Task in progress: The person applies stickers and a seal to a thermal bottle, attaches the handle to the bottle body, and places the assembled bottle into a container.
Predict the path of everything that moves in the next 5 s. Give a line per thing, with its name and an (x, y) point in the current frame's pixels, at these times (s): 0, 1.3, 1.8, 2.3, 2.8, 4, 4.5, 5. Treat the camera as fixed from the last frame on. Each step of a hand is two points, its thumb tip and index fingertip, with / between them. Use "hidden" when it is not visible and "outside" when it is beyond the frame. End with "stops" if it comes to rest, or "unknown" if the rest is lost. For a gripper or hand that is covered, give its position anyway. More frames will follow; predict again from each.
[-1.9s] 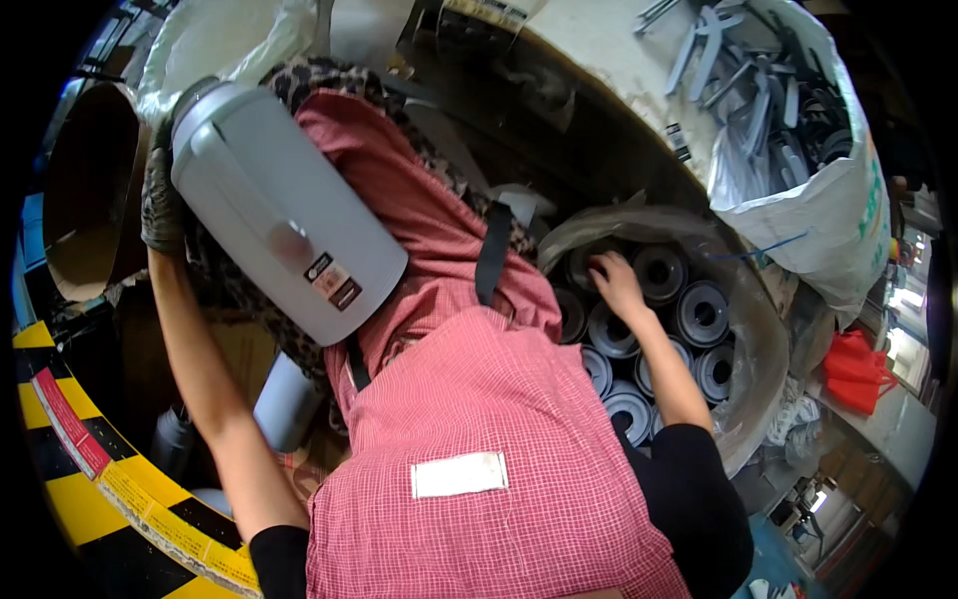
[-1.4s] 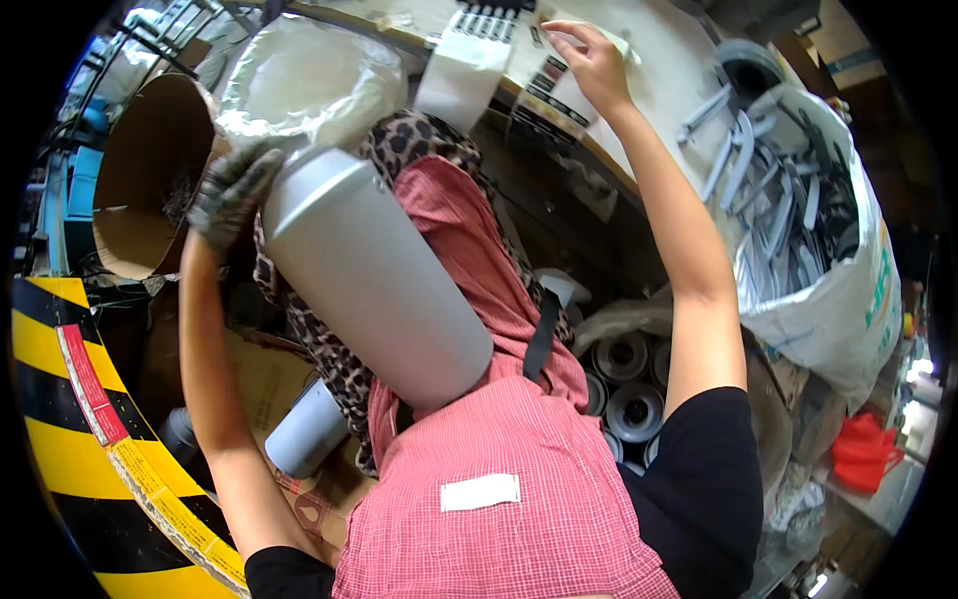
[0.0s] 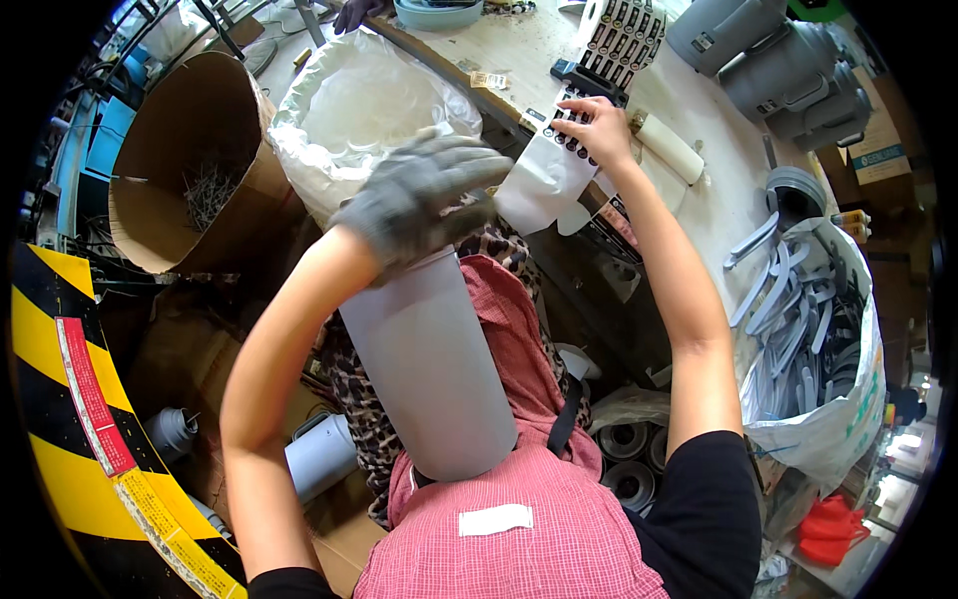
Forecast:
grey thermal bottle body: (427, 352) (398, 395) (396, 396) (417, 371) (401, 388) (348, 324) (294, 323) (344, 358)
black logo sticker: hidden (379, 340) (380, 345) (389, 310) (365, 329) (218, 343) (251, 401) (291, 461)
round grey base cap: hidden hidden hidden hidden hidden (648, 483) (529, 442) (576, 386)
left hand: (490, 206)/(507, 158) (353, 333)/(351, 340) (359, 339)/(352, 346) (342, 319)/(337, 329) (327, 337)/(309, 289) (138, 320)/(146, 269) (197, 402)/(205, 383) (266, 432)/(253, 418)
right hand: (556, 118)/(565, 96) (398, 332)/(409, 326) (396, 335)/(411, 330) (439, 287)/(449, 286) (612, 449)/(617, 443) (675, 488)/(670, 478) (532, 468)/(515, 467) (639, 413)/(615, 371)

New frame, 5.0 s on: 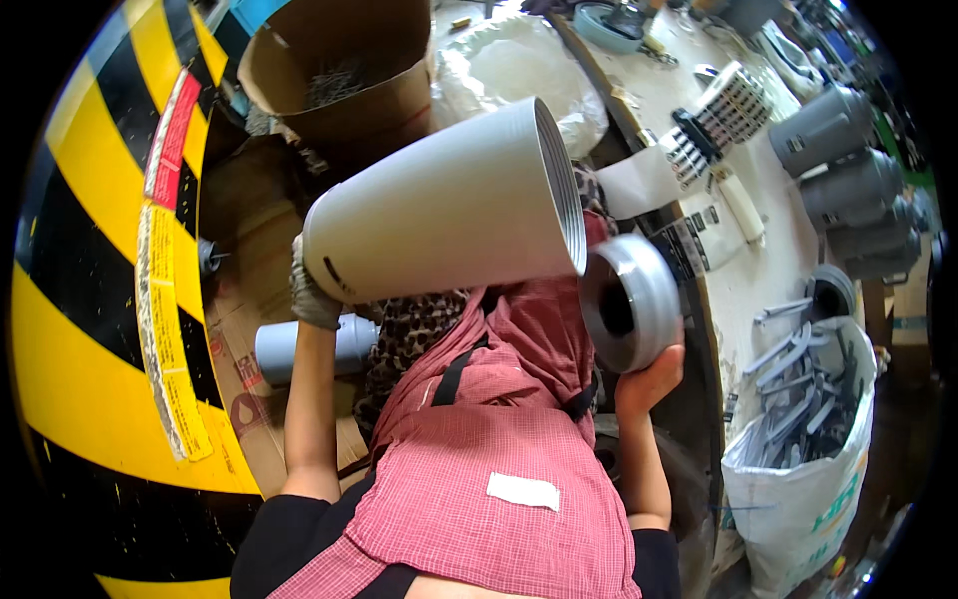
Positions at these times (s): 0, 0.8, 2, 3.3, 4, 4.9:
grey thermal bottle body: (446, 213) (573, 236) (520, 212) (554, 271) (493, 319) (486, 360)
black logo sticker: (338, 277) (440, 268) (515, 188) hidden hidden hidden
round grey base cap: (632, 302) (695, 297) (515, 342) hidden hidden hidden
grey U-shaped carry handle: hidden hidden hidden (636, 100) (540, 165) (516, 204)
left hand: (338, 235)/(332, 222) (324, 164)/(345, 151) (544, 78)/(528, 77) (533, 377)/(503, 241) (464, 275)/(462, 222) (456, 301)/(469, 262)
right hand: (677, 341)/(664, 306) (754, 282)/(733, 202) (825, 337)/(822, 348) (740, 181)/(727, 134) (634, 216)/(616, 180) (622, 304)/(643, 246)

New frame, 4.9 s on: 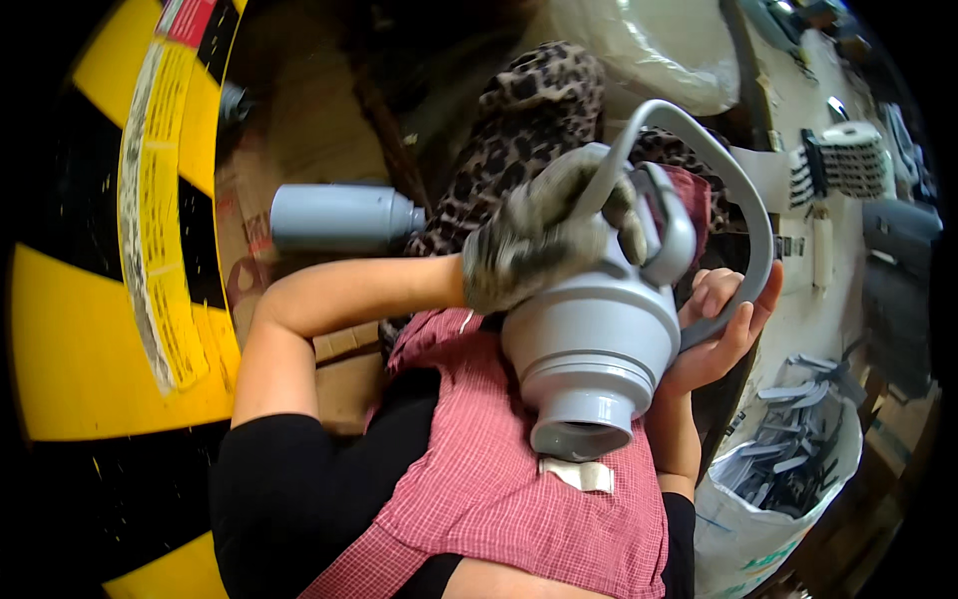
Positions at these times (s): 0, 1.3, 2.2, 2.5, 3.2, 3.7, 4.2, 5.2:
grey thermal bottle body: (594, 314) (903, 277) (897, 272) stops
grey thermal bottle body: (341, 219) (341, 213) (465, 166) (464, 61) (497, 90) hidden outside (658, 188)
grey U-shaped carry handle: (711, 157) (912, 238) (908, 246) stops
thin grey plastic sprue: hidden hidden (669, 239) (488, 116) (601, 283) hidden hidden hidden
left hand: (610, 245)/(629, 196) (287, 161)/(275, 174) (347, 96)/(354, 74) (636, 248)/(588, 8) (578, 188)/(686, 44) unknown
right hand: (751, 311)/(781, 257) (906, 299)/(907, 317) (524, 331)/(472, 140) (483, 216)/(484, 62) (534, 267)/(587, 152) outside (663, 31)/(674, 37) (725, 209)/(727, 178)

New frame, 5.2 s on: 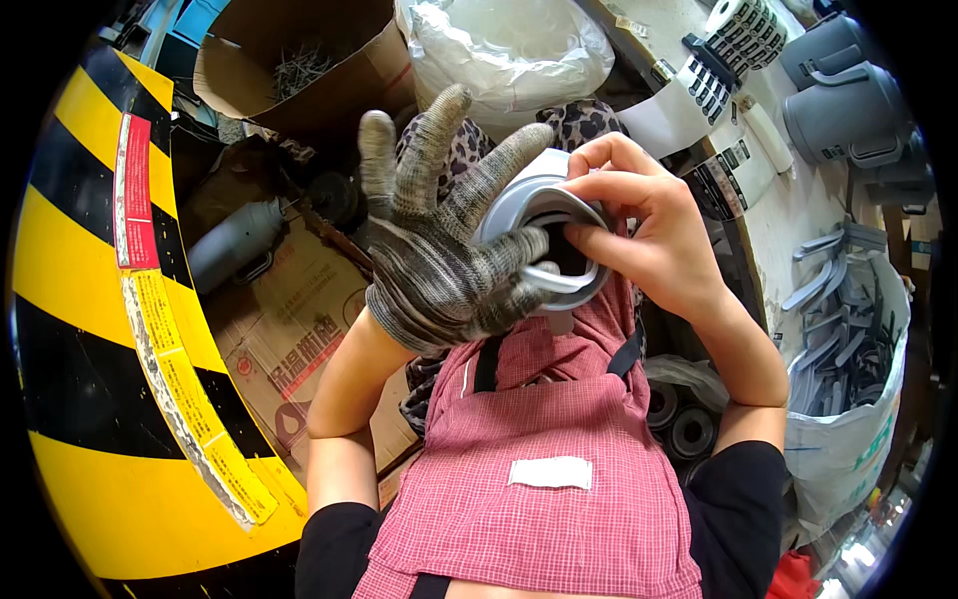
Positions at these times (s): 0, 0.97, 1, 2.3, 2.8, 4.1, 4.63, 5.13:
grey thermal bottle body: (542, 228) (566, 216) (567, 218) (569, 218) (568, 214) (541, 210) (526, 238) (527, 247)
white seal ring: (560, 252) (572, 221) (574, 222) (581, 236) (576, 230) hidden hidden hidden
rectangular barcode sticker: hidden hidden hidden hidden hidden (738, 154) (595, 326) (550, 325)
left hand: (548, 248)/(541, 190) (548, 231)/(553, 161) (550, 230)/(555, 157) (596, 286)/(560, 176) (585, 249)/(559, 180) (487, 101)/(489, 91) (525, 360)/(509, 282) (526, 340)/(525, 296)
right hand: (583, 228)/(570, 199) (590, 240)/(594, 230) (591, 242)/(593, 230) (622, 246)/(616, 214) (596, 210)/(593, 211) (750, 151)/(752, 152) (615, 306)/(615, 263) (567, 311)/(578, 290)

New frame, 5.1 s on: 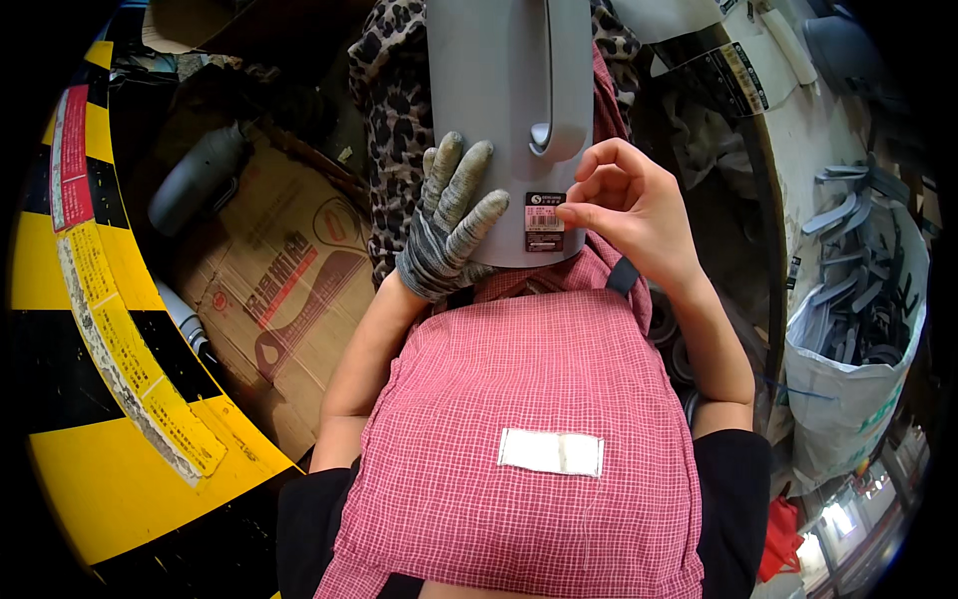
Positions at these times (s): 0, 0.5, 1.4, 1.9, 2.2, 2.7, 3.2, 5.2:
grey thermal bottle body: (509, 120) (511, 115) (507, 91) (490, 87) (509, 53) (499, 60) (506, 61) outside
black logo sticker: hidden hidden hidden outside (709, 2) outside (519, 2) (235, 48)
left hand: (514, 240)/(508, 183) (513, 224)/(540, 207) outside outside outside outside/(465, 3) outside/(456, 1) (181, 30)/(208, 6)
right hand: (567, 203)/(581, 175) (571, 194)/(594, 172) outside outside (697, 5)/(703, 2) outside outside/(562, 2) (715, 354)/(706, 332)

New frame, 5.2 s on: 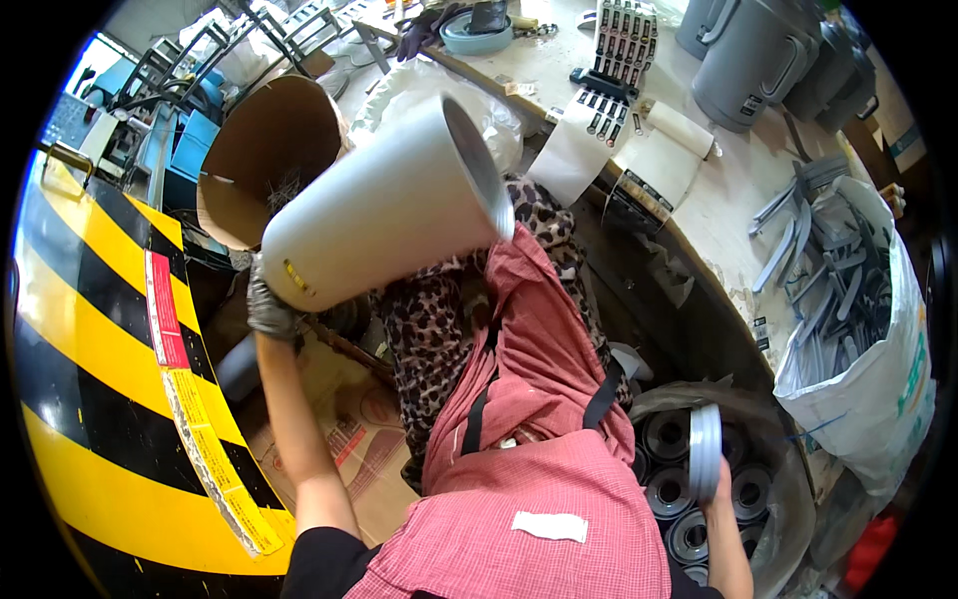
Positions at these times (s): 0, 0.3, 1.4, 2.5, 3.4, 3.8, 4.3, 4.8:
grey thermal bottle body: (386, 210) (372, 209) (427, 281) (385, 310) (445, 277) (501, 307) (385, 378) (392, 401)
black logo sticker: (298, 277) (318, 289) (330, 352) (317, 379) hidden hidden hidden hidden
round grey base cap: (704, 452) (590, 411) (586, 229) (524, 311) (532, 290) (516, 318) (493, 356) hidden
grey U-shaped carry handle: hidden hidden hidden hidden (805, 168) (505, 136) (364, 100) (386, 184)
left hand: (262, 255)/(276, 241) (291, 286)/(303, 273) (320, 294)/(321, 295) (200, 298)/(209, 271) (467, 299)/(339, 150) (470, 299)/(469, 232) (377, 431)/(245, 350) (421, 490)/(278, 379)
right hand: (705, 448)/(695, 435) (592, 450)/(596, 416) (623, 335)/(618, 270) (746, 194)/(744, 180) (802, 222)/(789, 206) (624, 201)/(623, 127) (476, 204)/(560, 71) (482, 224)/(491, 156)

